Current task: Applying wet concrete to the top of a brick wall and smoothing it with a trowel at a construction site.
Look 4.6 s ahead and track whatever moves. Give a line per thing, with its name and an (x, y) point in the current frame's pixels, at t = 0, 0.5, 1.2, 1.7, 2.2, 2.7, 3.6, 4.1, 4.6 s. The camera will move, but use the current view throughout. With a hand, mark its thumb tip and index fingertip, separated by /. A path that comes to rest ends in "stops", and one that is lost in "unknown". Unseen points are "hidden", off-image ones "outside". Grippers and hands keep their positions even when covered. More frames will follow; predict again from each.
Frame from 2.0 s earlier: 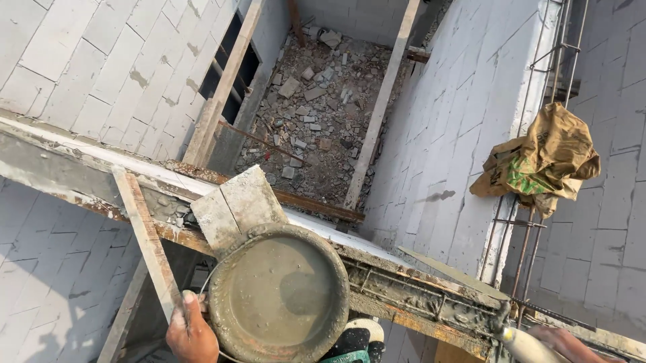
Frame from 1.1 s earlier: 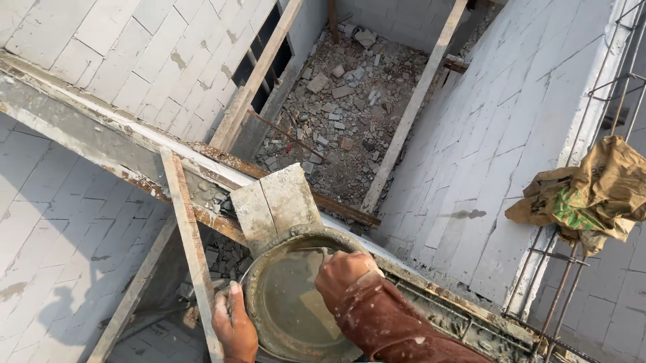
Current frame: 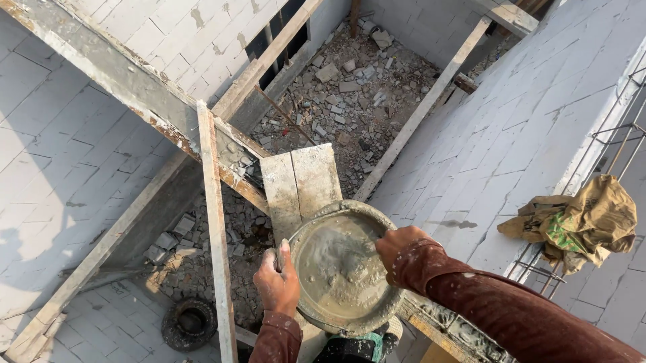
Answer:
cement-coated bucket with wire handle: (345, 268) (353, 268) (350, 267) (349, 269) (348, 270) (346, 269) (344, 272) (342, 259) (357, 258)
pointed trowel with wooden handle: (376, 252) (371, 279) (351, 264) (360, 246) (362, 264) (376, 234) (370, 259) (424, 217) (418, 219)
left hand: (284, 246)/(285, 259) (292, 243)/(291, 254) (293, 239)/(290, 247) (293, 240)/(290, 246) (296, 242)/(295, 252) (287, 242)/(286, 249) (279, 256)/(274, 258) (322, 289)/(319, 285) (375, 287)/(362, 277)
right hand: (402, 268)/(410, 262) (391, 305)/(403, 286) (375, 284)/(385, 274) (383, 257)/(386, 241) (382, 288)/(387, 267) (401, 261)/(405, 247) (397, 287)/(400, 272) (430, 276)/(435, 276) (410, 258)/(406, 248)

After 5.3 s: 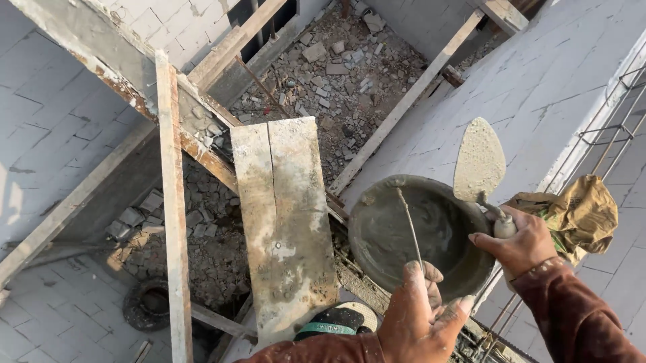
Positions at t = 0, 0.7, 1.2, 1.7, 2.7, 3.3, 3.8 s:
cement-coated bucket with wire handle: (422, 240) (427, 262) (481, 289) (479, 293) (411, 241) (490, 284) (484, 256)
pointed trowel with wooden handle: (482, 182) (453, 235) (498, 287) (489, 289) (397, 242) (493, 275) (560, 259)
left hand: (466, 302)/(437, 278) (409, 313)/(414, 324) (416, 350)/(412, 358) (398, 331)/(394, 339) (333, 290)/(333, 301) (407, 326)/(397, 331) (472, 261)/(476, 266)
right hand: (473, 238)/(489, 225) (468, 268)/(476, 253) (526, 319)/(534, 308) (516, 321)/(528, 311) (432, 279)/(430, 257) (516, 322)/(521, 307) (550, 299)/(557, 298)

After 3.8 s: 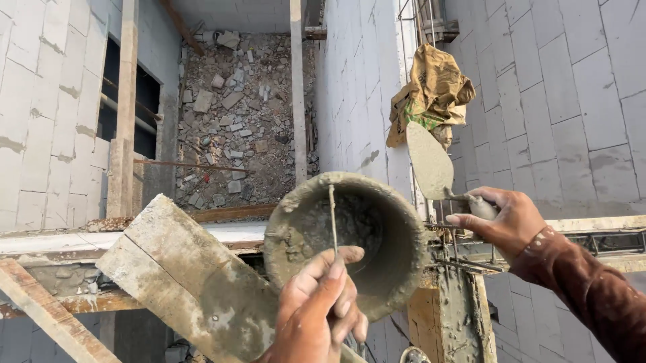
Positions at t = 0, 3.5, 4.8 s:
cement-coated bucket with wire handle: (345, 245) outside outside
pointed trowel with wooden handle: (441, 179) (354, 301) (243, 349)
left hand: (330, 263)/(351, 256) outside outside
right hand: (453, 220)/(463, 212) (371, 314)/(378, 294) (267, 352)/(261, 333)

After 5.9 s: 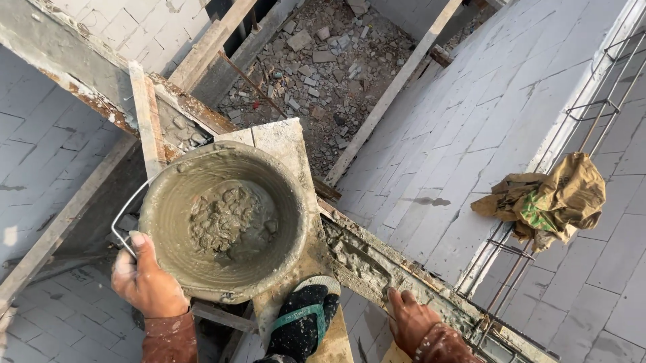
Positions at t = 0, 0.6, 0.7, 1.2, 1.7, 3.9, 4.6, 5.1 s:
cement-coated bucket with wire handle: (224, 222) (246, 234) (258, 235) (301, 260) (308, 271) (247, 205) (340, 220) (432, 222)
pointed trowel with wooden handle: (389, 285) (382, 257) (391, 249) (309, 248) (320, 282) (377, 269) (445, 271) (415, 220)
left hand: (137, 238)/(154, 241) (184, 239)/(179, 240) (209, 246)/(198, 237) (266, 273)/(258, 261) (281, 277)/(272, 267) (198, 227)/(207, 210) (303, 222)/(302, 209) (398, 203)/(405, 190)
right hand: (395, 321)/(389, 291) (387, 296)/(395, 273) (392, 295)/(400, 266) (332, 270)/(331, 238) (339, 295)/(340, 278) (391, 305)/(385, 291) (446, 324)/(454, 291) (428, 274)/(420, 260)

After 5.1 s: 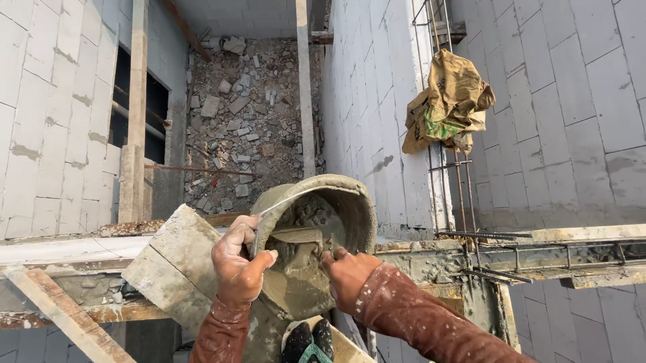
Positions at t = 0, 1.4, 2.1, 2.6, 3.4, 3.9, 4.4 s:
cement-coated bucket with wire handle: (311, 242) (317, 212) (271, 221) (189, 280) (146, 300) stops
pointed trowel with wooden handle: (311, 241) (361, 261) (333, 287) (340, 273) (337, 272) (335, 297) (369, 297)
left hand: (268, 250)/(264, 234) (303, 246)/(306, 236) (234, 245)/(229, 248) (135, 329)/(135, 321) (92, 359)/(79, 337) (105, 353)/(101, 334) (93, 359)/(85, 335)
right hand: (349, 283)/(341, 271) (362, 279)/(366, 266) (368, 315)/(365, 303) (343, 311)/(347, 289) (370, 303)/(357, 286) (365, 326)/(363, 312) (393, 327)/(386, 312)

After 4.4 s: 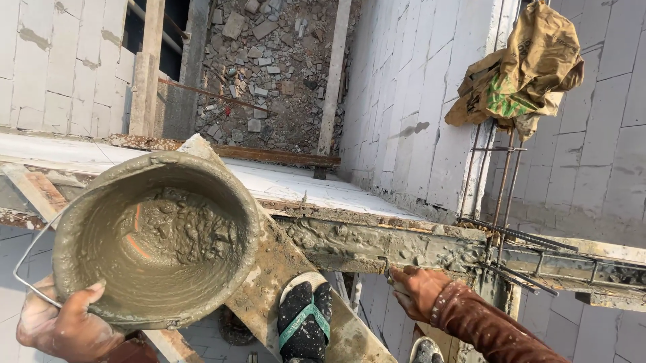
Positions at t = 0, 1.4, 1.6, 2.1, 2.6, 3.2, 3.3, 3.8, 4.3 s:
cement-coated bucket with wire handle: (156, 240) (255, 218) (361, 217) (469, 219) (373, 179) (331, 176) (348, 173) (342, 170) (401, 201)
pointed trowel with wooden handle: (378, 264) (468, 246) (419, 194) (418, 237) (446, 249) (433, 245) (441, 241) (449, 211) (450, 197)
left hand: (100, 291)/(92, 267) (234, 235)/(233, 242) (318, 235)/(318, 214) (437, 213)/(448, 198) (335, 181)/(334, 172) (292, 177)/(298, 144) (305, 181)/(314, 162) (309, 188)/(319, 180) (375, 202)/(381, 183)
right hand: (399, 296)/(394, 281) (478, 301)/(486, 268) (449, 257)/(451, 221) (425, 264)/(431, 244) (454, 264)/(436, 260) (451, 258)/(431, 255) (454, 252)/(435, 250) (458, 256)/(460, 241) (457, 255)/(458, 236)

